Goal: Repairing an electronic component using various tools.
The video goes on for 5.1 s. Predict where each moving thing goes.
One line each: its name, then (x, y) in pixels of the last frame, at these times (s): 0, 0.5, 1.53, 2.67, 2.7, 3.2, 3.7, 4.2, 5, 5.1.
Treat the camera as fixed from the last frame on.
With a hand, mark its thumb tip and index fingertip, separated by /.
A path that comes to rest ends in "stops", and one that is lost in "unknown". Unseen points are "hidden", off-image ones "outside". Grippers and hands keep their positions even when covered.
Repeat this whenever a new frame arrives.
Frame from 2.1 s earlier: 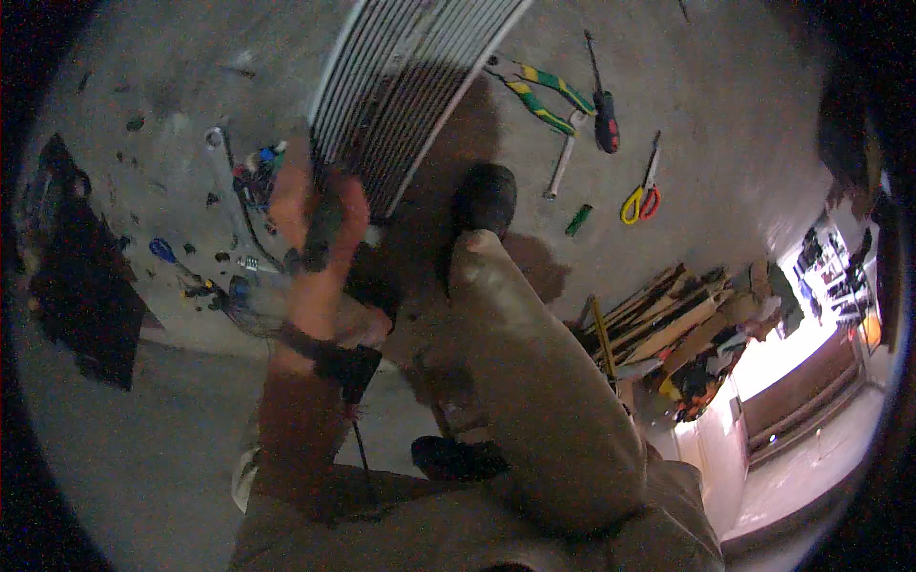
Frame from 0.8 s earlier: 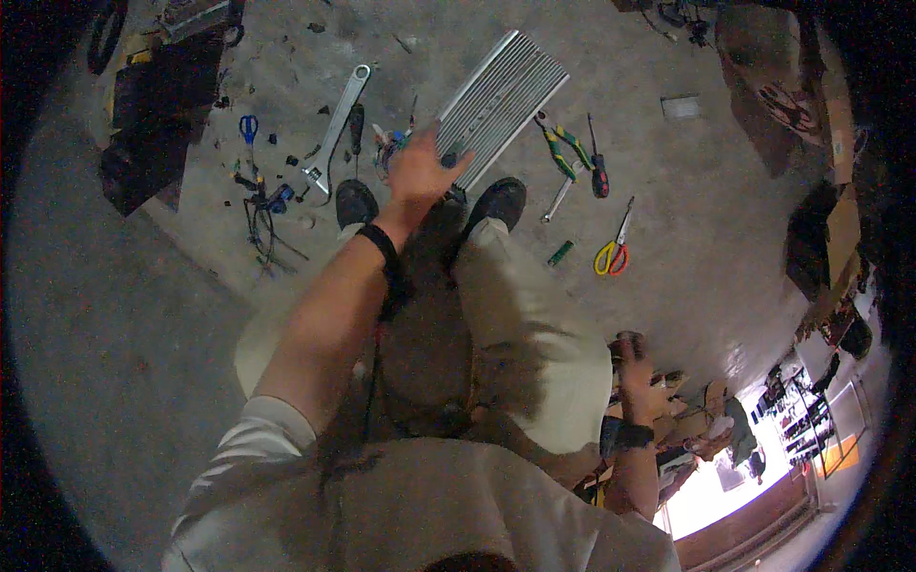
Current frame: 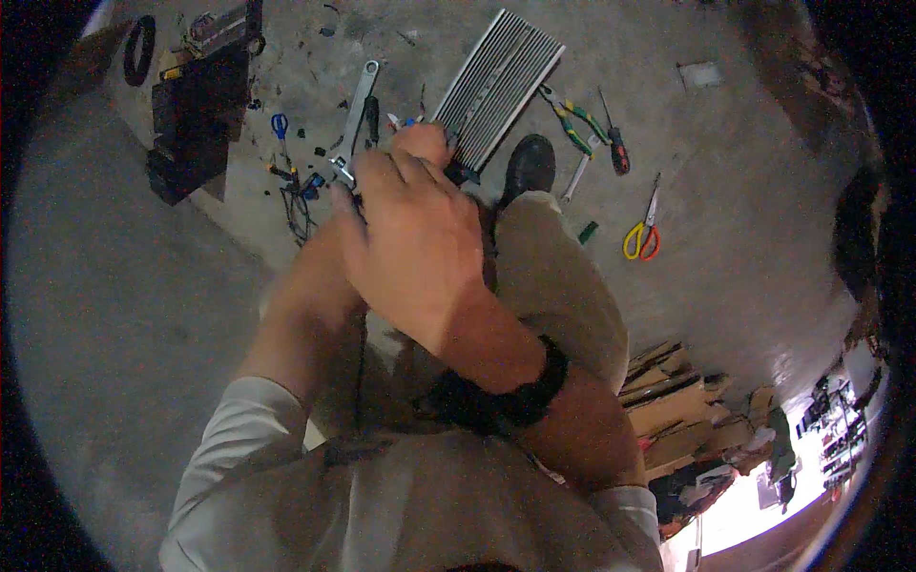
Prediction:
black and red screwdriver: (615, 139) (615, 139) (615, 139) (615, 139) (615, 139) (621, 132) (518, 112) (473, 116) (464, 108) (462, 107)
left hand: (457, 145)/(432, 139) (447, 140)/(423, 134) (444, 142)/(423, 137) (449, 150)/(444, 150) (449, 150)/(445, 150) (455, 147)/(450, 149) stops
right hand: (344, 196)/(369, 182) (319, 181)/(347, 163) (311, 133)/(340, 125) (636, 155)/(655, 147) (634, 159)/(654, 151) (630, 161)/(640, 157) (569, 144)/(580, 123) (526, 141)/(535, 123) (520, 135)/(519, 112) (517, 134)/(516, 113)

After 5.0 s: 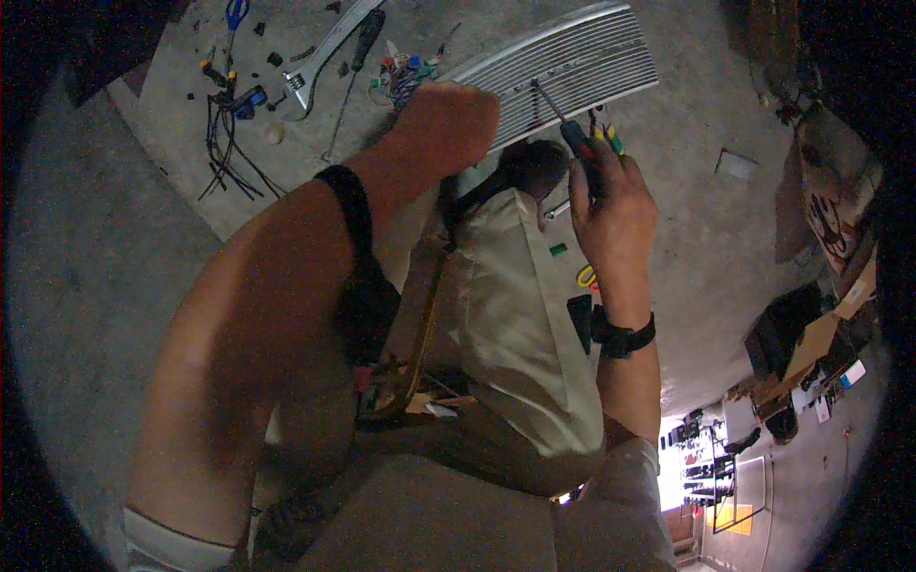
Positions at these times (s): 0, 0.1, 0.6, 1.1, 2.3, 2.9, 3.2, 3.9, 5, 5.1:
black and red screwdriver: (574, 136) (575, 136) (577, 130) (557, 125) (548, 111) (549, 116) (555, 114) (555, 117) (567, 121) (567, 122)
right hand: (577, 167)/(590, 141) (576, 166)/(588, 141) (592, 168)/(582, 131) (568, 160)/(560, 119) (563, 132)/(564, 121) (545, 132)/(555, 129) (553, 118)/(564, 121) (562, 140)/(572, 134) (552, 123)/(574, 119) (564, 138)/(583, 128)

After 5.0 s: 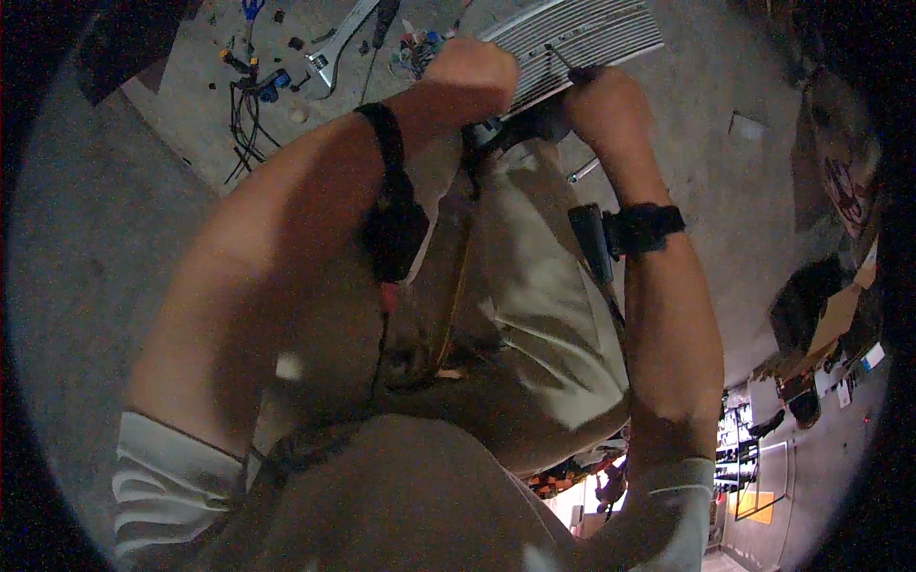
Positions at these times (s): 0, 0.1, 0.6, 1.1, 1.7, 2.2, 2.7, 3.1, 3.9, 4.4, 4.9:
black and red screwdriver: (578, 74) (579, 75) (566, 75) (573, 72) hidden hidden (182, 19) outside (574, 97) (569, 94) (567, 92)
left hand: (494, 86)/(487, 82) (497, 87)/(490, 83) (491, 85)/(484, 81) (495, 84)/(486, 79) (492, 83)/(483, 75) (487, 79)/(467, 63) (472, 68)/(448, 46) (486, 73)/(456, 50) (481, 74)/(471, 69) (486, 69)/(479, 70) (490, 69)/(480, 71)
right hand: (566, 83)/(587, 80) (578, 96)/(595, 88) (571, 94)/(576, 96) (576, 76)/(598, 80) (780, 68)/(766, 94) (657, 76)/(635, 85) (223, 167)/(256, 126) (459, 82)/(482, 67) (568, 111)/(583, 112) (563, 109)/(578, 109) (561, 109)/(576, 110)

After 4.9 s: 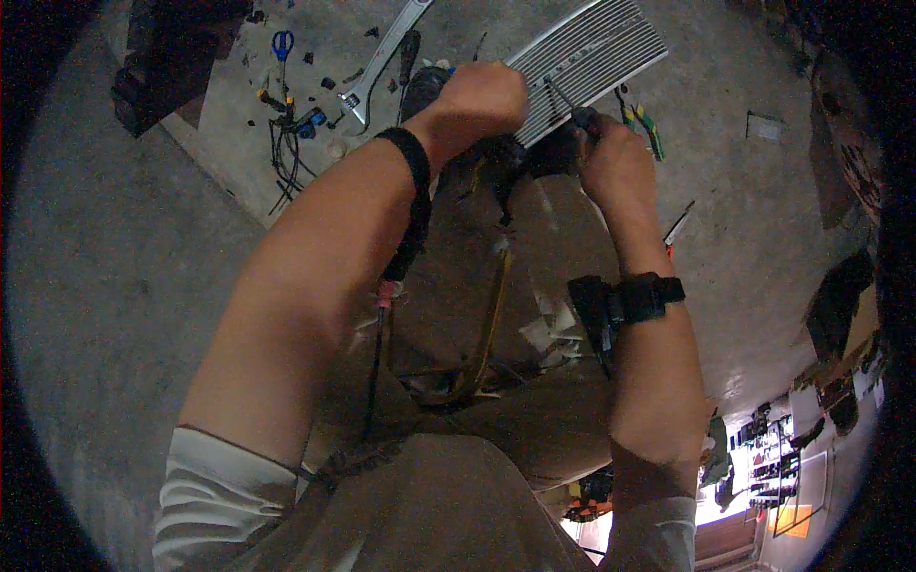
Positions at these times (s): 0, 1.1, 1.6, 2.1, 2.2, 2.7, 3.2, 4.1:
left hand: (510, 100)/(501, 102) (507, 100)/(500, 101) (508, 102)/(501, 102) (525, 110)/(499, 99) (510, 98)/(501, 100) (509, 102)/(499, 101) (516, 106)/(504, 103) (553, 99)/(534, 75)
right hand: (578, 133)/(593, 132) (580, 132)/(593, 120) (578, 124)/(593, 123) (575, 122)/(594, 127) (576, 122)/(594, 126) (576, 122)/(581, 108) (569, 105)/(581, 106) (578, 122)/(583, 116)

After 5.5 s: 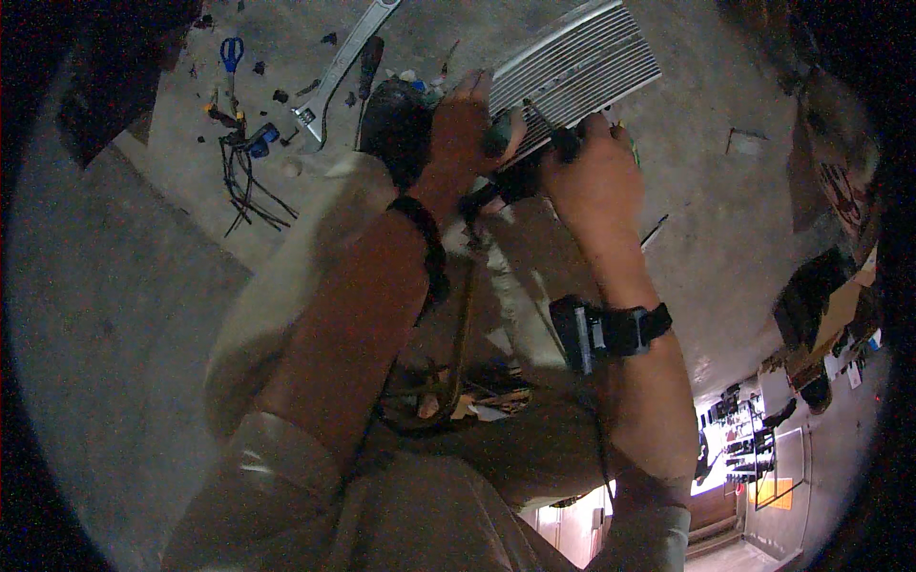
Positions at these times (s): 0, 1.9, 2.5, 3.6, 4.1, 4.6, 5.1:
black and red screwdriver: (564, 140) (542, 151) (562, 149) (545, 149) (560, 142) (558, 144) (546, 145)
right hand: (564, 143)/(582, 132) (539, 181)/(547, 163) (548, 180)/(568, 162) (532, 173)/(551, 168) (551, 175)/(564, 153) (557, 147)/(568, 140) (538, 175)/(541, 165)

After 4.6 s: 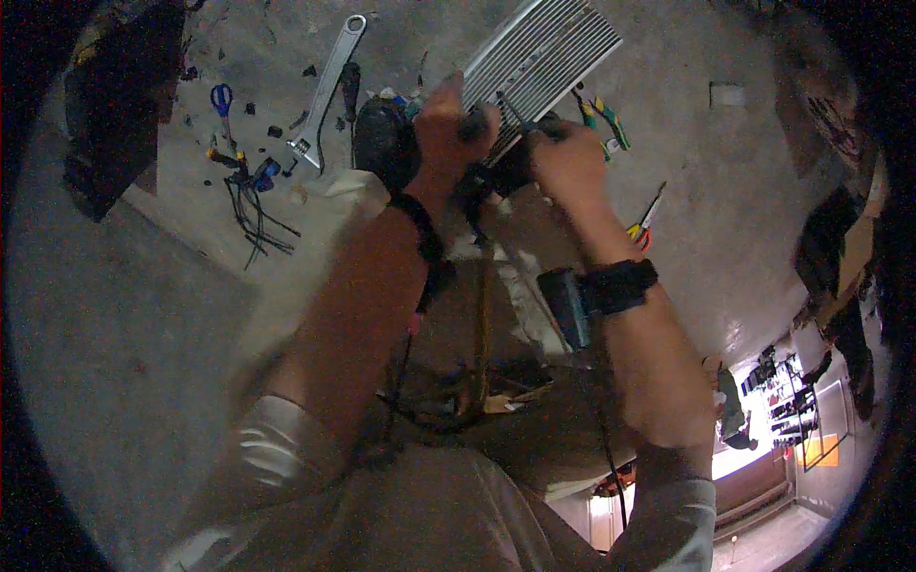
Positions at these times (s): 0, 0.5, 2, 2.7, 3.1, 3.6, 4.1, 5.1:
black and red screwdriver: (535, 130) (524, 133) (529, 133) (536, 132) (527, 136) (522, 126) (522, 89) (390, 106)
teal-handled screwdriver: (471, 126) (476, 131) (476, 127) (473, 127) (474, 131) (472, 123) (439, 110) (469, 122)
left hand: (491, 102)/(461, 72) (496, 110)/(463, 79) (497, 109)/(463, 73) (498, 106)/(461, 77) (498, 109)/(462, 81) (495, 121)/(464, 84) (453, 111)/(418, 103) (413, 34)/(445, 62)
right hand: (534, 133)/(544, 125) (521, 162)/(523, 153) (524, 159)/(536, 153) (536, 161)/(542, 138) (529, 140)/(531, 143) (519, 128)/(523, 138) (530, 121)/(528, 128) (508, 109)/(492, 80)

